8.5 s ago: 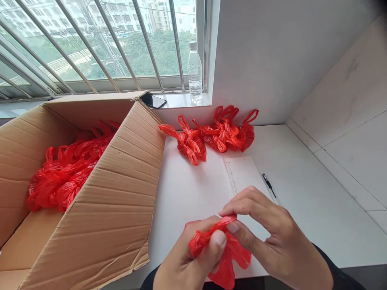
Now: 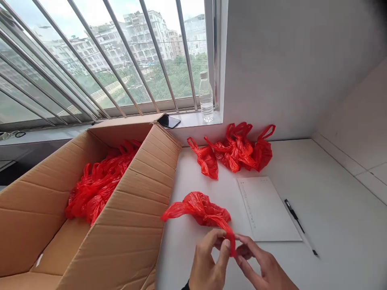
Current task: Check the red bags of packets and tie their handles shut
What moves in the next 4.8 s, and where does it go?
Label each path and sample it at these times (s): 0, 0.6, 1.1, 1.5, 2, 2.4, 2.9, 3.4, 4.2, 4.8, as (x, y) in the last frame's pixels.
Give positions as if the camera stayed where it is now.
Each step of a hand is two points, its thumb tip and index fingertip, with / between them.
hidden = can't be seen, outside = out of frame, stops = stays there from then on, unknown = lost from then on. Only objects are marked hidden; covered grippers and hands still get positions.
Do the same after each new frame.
red plastic bag of packets: (200, 209) (207, 234) (213, 245) (216, 242) (219, 244) (225, 242) (227, 243) (225, 243) (212, 252) (211, 260)
left hand: (226, 238)/(230, 240) (209, 244)/(213, 244) (206, 245)/(208, 249) (212, 251)/(216, 254) (198, 248)/(200, 233) (209, 244)/(213, 248) (217, 247)/(219, 248) (208, 243)/(211, 237) (188, 251)/(190, 243) (193, 255)/(191, 239)
right hand: (235, 253)/(228, 234) (226, 246)/(231, 220) (236, 243)/(246, 226) (230, 252)/(229, 238) (251, 247)/(244, 234) (247, 244)/(246, 247) (240, 247)/(240, 251) (242, 244)/(243, 244) (239, 252)/(230, 245) (249, 268)/(235, 271)

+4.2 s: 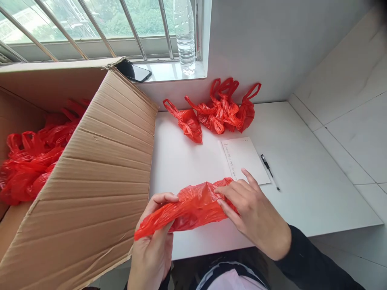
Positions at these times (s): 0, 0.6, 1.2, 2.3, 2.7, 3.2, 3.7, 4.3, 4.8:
left hand: (172, 210)/(174, 202) (178, 212)/(175, 199) (182, 215)/(164, 198) (191, 214)/(180, 194) (190, 211)/(177, 191) (191, 214)/(182, 195) (190, 211)/(178, 191) (190, 210)/(176, 188) (189, 209)/(175, 188)
right hand: (224, 200)/(215, 196) (231, 210)/(219, 215) (204, 199)/(203, 198) (215, 200)/(208, 191) (204, 205)/(198, 191) (220, 195)/(215, 191) (213, 187)/(211, 190) (211, 187)/(211, 186) (206, 186)/(207, 186)

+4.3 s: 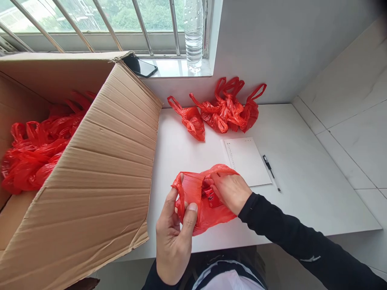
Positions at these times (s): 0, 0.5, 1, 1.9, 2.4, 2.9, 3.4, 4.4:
right hand: (213, 184)/(213, 183) (207, 183)/(208, 184) (208, 187)/(206, 186) (216, 201)/(208, 191) (215, 201)/(208, 192) (221, 195)/(217, 187) (225, 188)/(220, 184) (228, 189)/(219, 181)

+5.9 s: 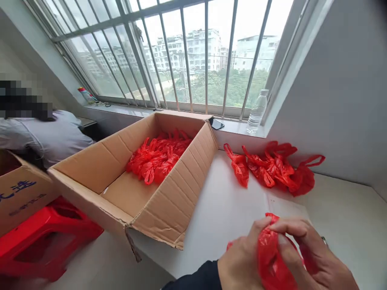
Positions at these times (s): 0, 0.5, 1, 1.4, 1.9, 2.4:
red plastic bag of packets: (270, 256) (236, 232) (218, 242) (226, 242) (231, 238) (232, 238)
left hand: outside/(283, 229) (255, 252)/(252, 217) (233, 249)/(226, 232) (220, 223)/(231, 224) (207, 233)/(215, 237) (229, 248)/(237, 228)

